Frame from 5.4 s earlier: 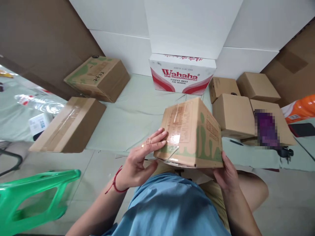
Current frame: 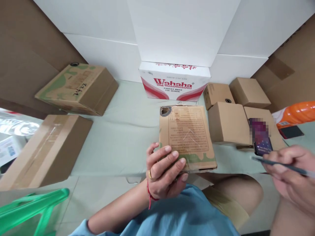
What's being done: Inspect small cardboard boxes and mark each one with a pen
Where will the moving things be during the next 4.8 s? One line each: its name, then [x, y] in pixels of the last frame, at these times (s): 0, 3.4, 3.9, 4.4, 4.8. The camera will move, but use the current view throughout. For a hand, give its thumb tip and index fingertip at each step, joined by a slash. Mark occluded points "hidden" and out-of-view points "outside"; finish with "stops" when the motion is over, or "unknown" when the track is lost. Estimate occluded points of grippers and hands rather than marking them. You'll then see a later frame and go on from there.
cardboard box with green print: [186, 138] hidden [185, 138] [182, 136] [181, 133]
black and clear pen: hidden [156, 79] [256, 117] [213, 150] [219, 164]

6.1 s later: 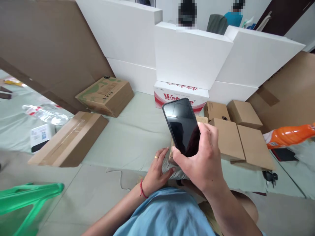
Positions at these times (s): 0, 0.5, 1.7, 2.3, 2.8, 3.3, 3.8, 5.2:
cardboard box with green print: [190, 141] [186, 140] [187, 140] [178, 137] [185, 133] [234, 119] [239, 118] [231, 108]
narrow plain taped cardboard box: [70, 140] [70, 140] [70, 140] [70, 140] [70, 140] [70, 140] [70, 140] [131, 154]
black smartphone: [182, 128] [206, 132] [255, 151] stops
left hand: [172, 167]/[169, 148] [171, 163]/[170, 147] [174, 162]/[169, 144] [159, 147]/[162, 139] [170, 154]/[171, 137] [229, 151]/[253, 134] [238, 140]/[250, 130] [129, 156]/[124, 154]
right hand: [178, 145]/[194, 122] [196, 146]/[217, 129] [229, 154]/[231, 142] [194, 153]/[194, 140] [198, 153]/[191, 147] [266, 152]/[257, 145] [237, 139]/[262, 133] [189, 161]/[188, 160]

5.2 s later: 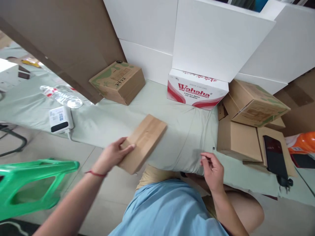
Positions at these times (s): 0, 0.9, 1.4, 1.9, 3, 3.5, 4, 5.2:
narrow plain taped cardboard box: [143, 144] [196, 143] [187, 145] [190, 164] [187, 137] [189, 140] [190, 157] [179, 132]
black and clear pen: [218, 164] [218, 164] [218, 164] [218, 164] [218, 164] [218, 164] [218, 164] [212, 159]
left hand: [142, 145]/[135, 142] [183, 169]/[176, 147] [175, 166]/[173, 157] [164, 164]/[173, 170] [174, 151]/[174, 148] [173, 150]/[179, 148] unknown
right hand: [202, 157]/[199, 156] [197, 168]/[194, 160] [201, 179]/[197, 163] [201, 185]/[206, 167] [201, 173]/[202, 159] [202, 172]/[200, 160] [212, 178]/[205, 162] [213, 166]/[217, 165]

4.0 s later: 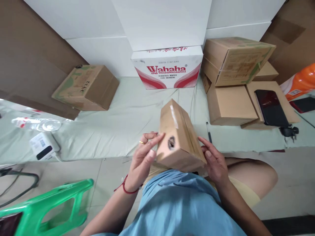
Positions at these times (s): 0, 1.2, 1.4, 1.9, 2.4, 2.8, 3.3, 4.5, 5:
narrow plain taped cardboard box: [179, 138] [160, 117] [167, 121] [186, 131] [194, 129] stops
black and clear pen: [209, 133] [209, 134] [207, 135] [251, 148] [178, 127] [179, 132] [179, 132] [174, 135] [177, 134]
right hand: [205, 151]/[197, 139] [211, 140]/[216, 138] [210, 142]/[212, 144] [227, 145]/[233, 143] [167, 130]/[168, 129] [171, 135]/[168, 140] [172, 133]/[172, 139] [169, 137]/[168, 143] [173, 137]/[173, 143]

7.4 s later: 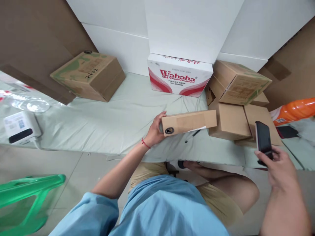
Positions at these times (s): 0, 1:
black smartphone: [264, 142] [175, 138]
right hand: [251, 152]/[265, 147] [170, 153]/[185, 133]

